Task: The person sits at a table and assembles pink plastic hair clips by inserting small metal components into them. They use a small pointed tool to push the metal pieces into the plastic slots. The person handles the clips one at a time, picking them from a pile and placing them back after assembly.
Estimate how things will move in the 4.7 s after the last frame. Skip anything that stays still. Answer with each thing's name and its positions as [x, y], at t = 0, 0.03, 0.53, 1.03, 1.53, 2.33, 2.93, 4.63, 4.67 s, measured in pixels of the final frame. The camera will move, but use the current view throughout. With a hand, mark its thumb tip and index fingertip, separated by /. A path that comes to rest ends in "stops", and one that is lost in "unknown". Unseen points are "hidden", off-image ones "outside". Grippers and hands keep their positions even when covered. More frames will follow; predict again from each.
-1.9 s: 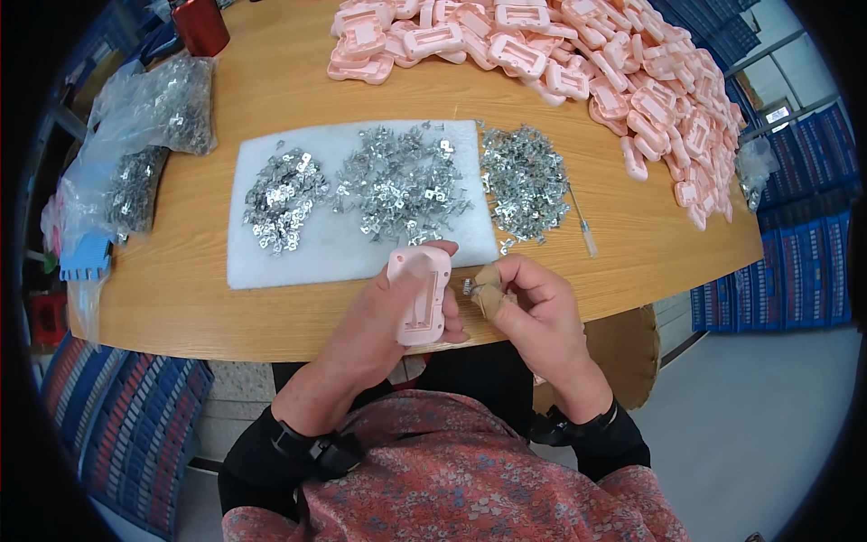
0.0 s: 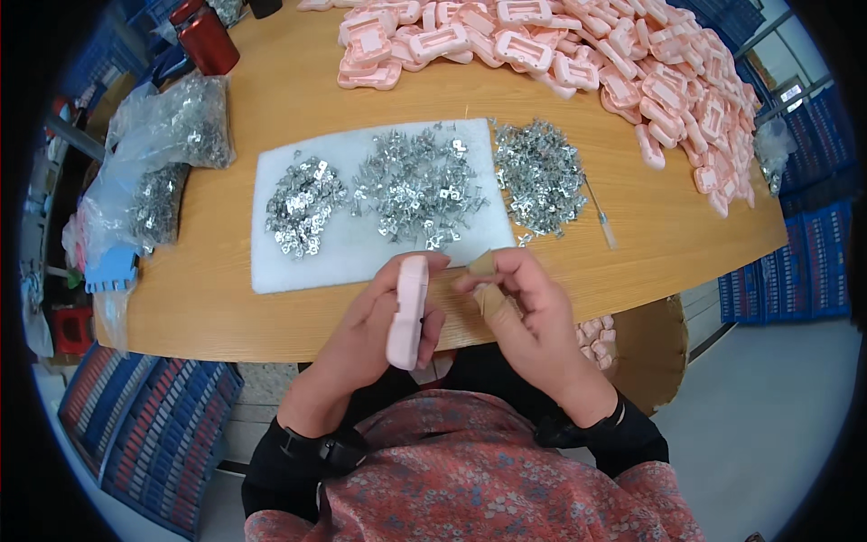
pink plastic shell: [408, 312] [402, 309] [404, 307] [440, 291] [364, 346] [310, 298] [363, 307] stops
small metal contact: hidden hidden hidden hidden hidden [337, 290] [359, 277] hidden hidden
left hand: [422, 292]/[441, 265] [416, 287]/[438, 265] [407, 285]/[425, 261] [410, 291]/[418, 255] [349, 325]/[390, 301] [324, 292]/[325, 250] [318, 268]/[376, 251] [325, 266]/[377, 253] [325, 266]/[377, 254]
right hand: [476, 293]/[469, 270] [476, 296]/[469, 272] [437, 350]/[428, 306] [460, 339]/[478, 293] [390, 272]/[377, 252] [370, 291]/[354, 276] [385, 283]/[374, 268] [417, 293]/[370, 278] [416, 296]/[369, 281]

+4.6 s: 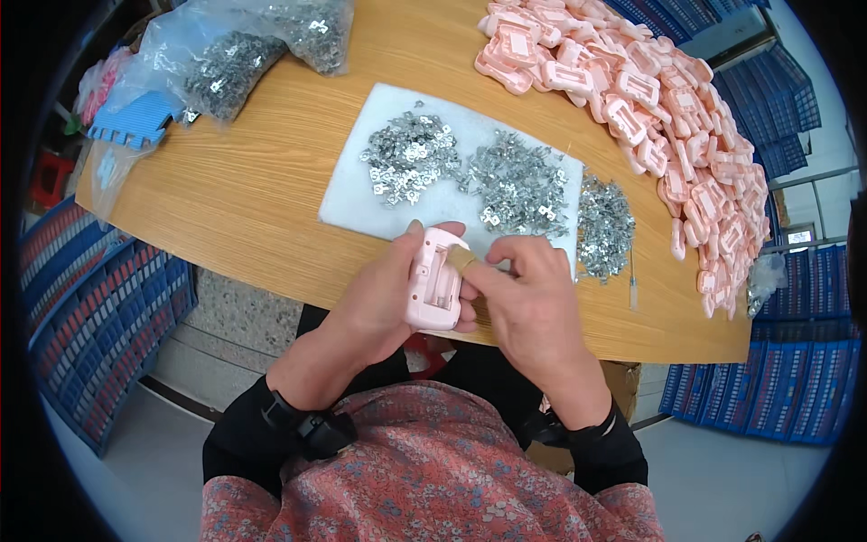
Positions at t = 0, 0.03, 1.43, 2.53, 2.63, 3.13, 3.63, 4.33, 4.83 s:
pink plastic shell: [438, 279] [437, 280] [460, 315] [399, 285] [398, 285] [412, 306] [435, 280] [457, 335] [440, 298]
left hand: [413, 224]/[462, 234] [413, 224]/[462, 235] [452, 287]/[466, 252] [413, 245]/[441, 253] [413, 244]/[439, 251] [433, 272]/[459, 280] [440, 251]/[459, 248] [478, 334]/[490, 314] [471, 294]/[477, 265]
right hand: [501, 287]/[473, 256] [498, 288]/[470, 259] [486, 278]/[470, 268] [464, 293]/[460, 267] [460, 294]/[457, 267] [459, 288]/[457, 271] [475, 324]/[486, 277] [542, 307]/[546, 272] [527, 273]/[533, 262]

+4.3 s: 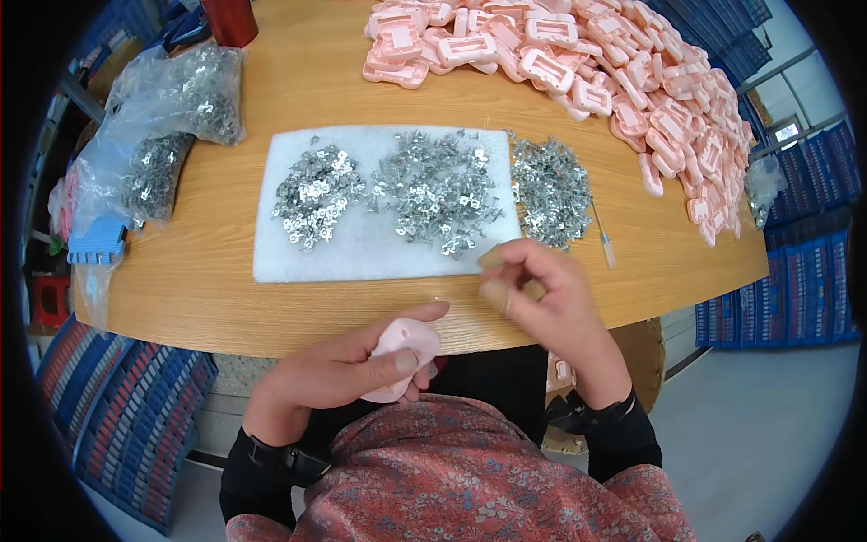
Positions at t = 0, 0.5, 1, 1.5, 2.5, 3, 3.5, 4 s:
pink plastic shell: [402, 356] [381, 329] [418, 290] [414, 306] [429, 277] [435, 329] [442, 318] [446, 317]
small metal contact: hidden hidden [451, 284] [463, 287] [463, 305] [470, 323] [452, 294] hidden
left hand: [414, 355]/[439, 324] [400, 315]/[410, 280] [444, 287]/[441, 241] [426, 280]/[442, 260] [392, 270]/[423, 227] [431, 295]/[466, 284] [421, 288]/[457, 289] [423, 289]/[458, 280]
right hand: [489, 305]/[482, 267] [471, 270]/[470, 258] [473, 300]/[469, 282] [470, 291]/[465, 280] [470, 298]/[452, 301] [483, 324]/[478, 316] [465, 305]/[466, 286] [471, 303]/[475, 269]

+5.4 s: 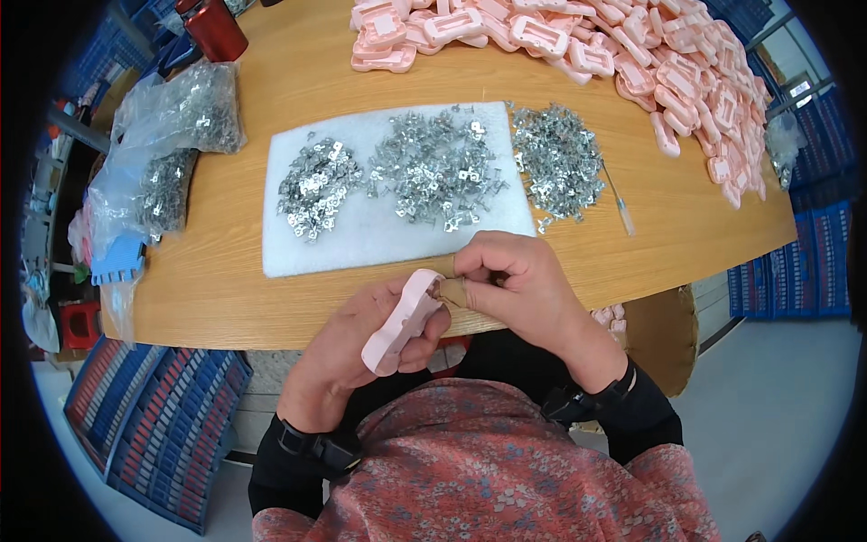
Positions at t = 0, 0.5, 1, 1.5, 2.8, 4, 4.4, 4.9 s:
pink plastic shell: [402, 321] [441, 325] [621, 354] hidden hidden hidden hidden hidden
pink plastic shell: [454, 26] [454, 26] [454, 26] [454, 26] [443, 89] [426, 245] [435, 267] [442, 287]
small metal contact: hidden hidden hidden hidden hidden [473, 247] [489, 258] [459, 262]
left hand: [395, 278]/[445, 291] [461, 304]/[507, 296] [528, 353]/[541, 323] [508, 344]/[518, 325] [452, 94]/[460, 91] [461, 246]/[462, 211] [433, 237]/[468, 223] [411, 237]/[472, 233]
right hand: [447, 293]/[446, 271] [511, 314]/[495, 286] [653, 349]/[650, 335] [620, 175]/[619, 161] [459, 130]/[470, 73] [499, 266]/[503, 248] [506, 266]/[500, 259] [481, 278]/[479, 256]

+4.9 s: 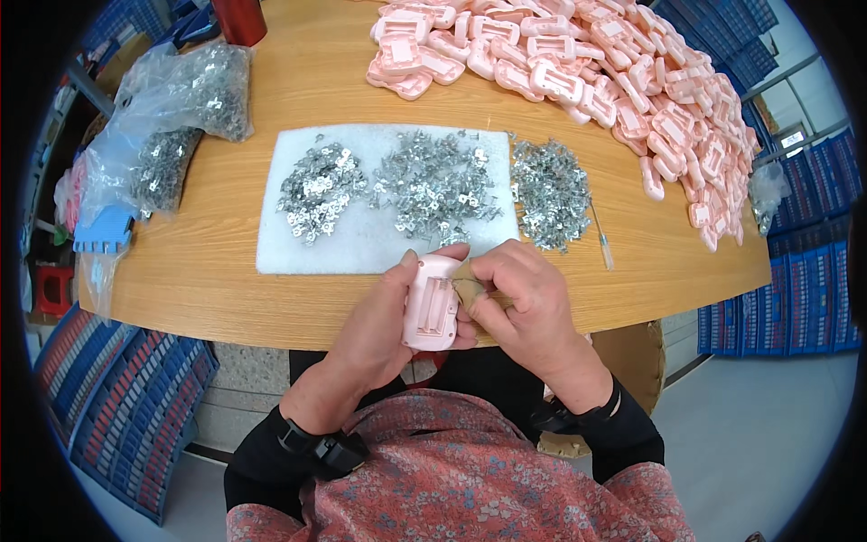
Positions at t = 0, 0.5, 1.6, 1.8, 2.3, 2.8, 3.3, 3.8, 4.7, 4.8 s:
pink plastic shell: [432, 302] [438, 301] [409, 314] [406, 315] [409, 303] [460, 312] [425, 326] [423, 279] [433, 278] [425, 278]
left hand: [408, 251]/[464, 254] [414, 257]/[460, 260] [429, 284]/[453, 275] [415, 283]/[450, 276] [413, 268]/[433, 255] [425, 306]/[443, 254] [425, 304]/[455, 293] [452, 283]/[452, 245] [461, 285]/[458, 244] [453, 283]/[451, 242]
right hand: [471, 297]/[473, 276] [467, 305]/[462, 279] [468, 292]/[461, 269] [452, 298]/[450, 267] [430, 334]/[434, 305] [484, 345]/[485, 322] [522, 231]/[522, 220] [508, 249]/[511, 235] [555, 243]/[557, 230] [534, 231]/[538, 219]

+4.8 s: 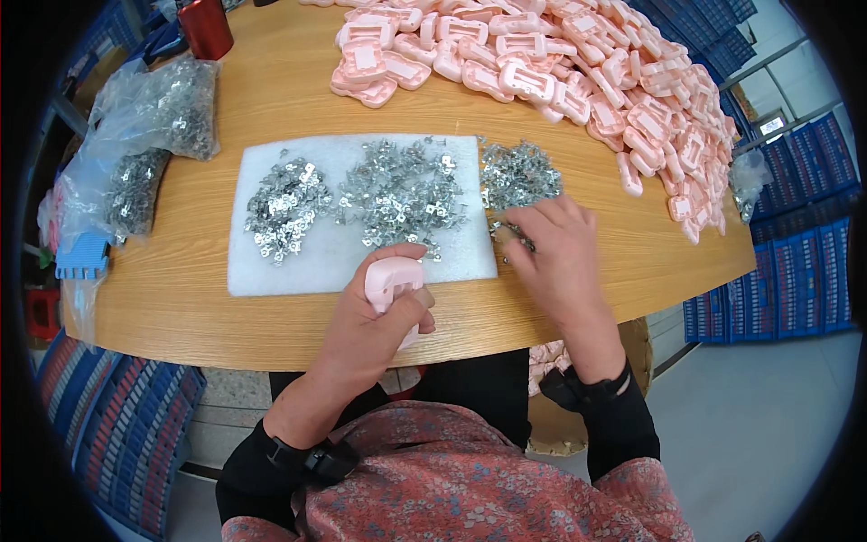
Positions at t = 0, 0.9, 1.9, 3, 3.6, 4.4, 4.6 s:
pink plastic shell: [394, 295] [401, 285] [411, 314] [393, 323] [367, 319] [319, 343] [318, 341]
left hand: [424, 297]/[421, 254] [432, 278]/[429, 236] [385, 258]/[441, 270] [389, 297]/[414, 273] [369, 290]/[410, 281] [288, 309]/[320, 282] [284, 309]/[319, 283]
right hand: [507, 238]/[511, 226] [463, 288]/[460, 273] [432, 302]/[425, 280] [442, 290]/[431, 280] [425, 309]/[421, 275] [364, 220]/[353, 208] [333, 233]/[324, 223]

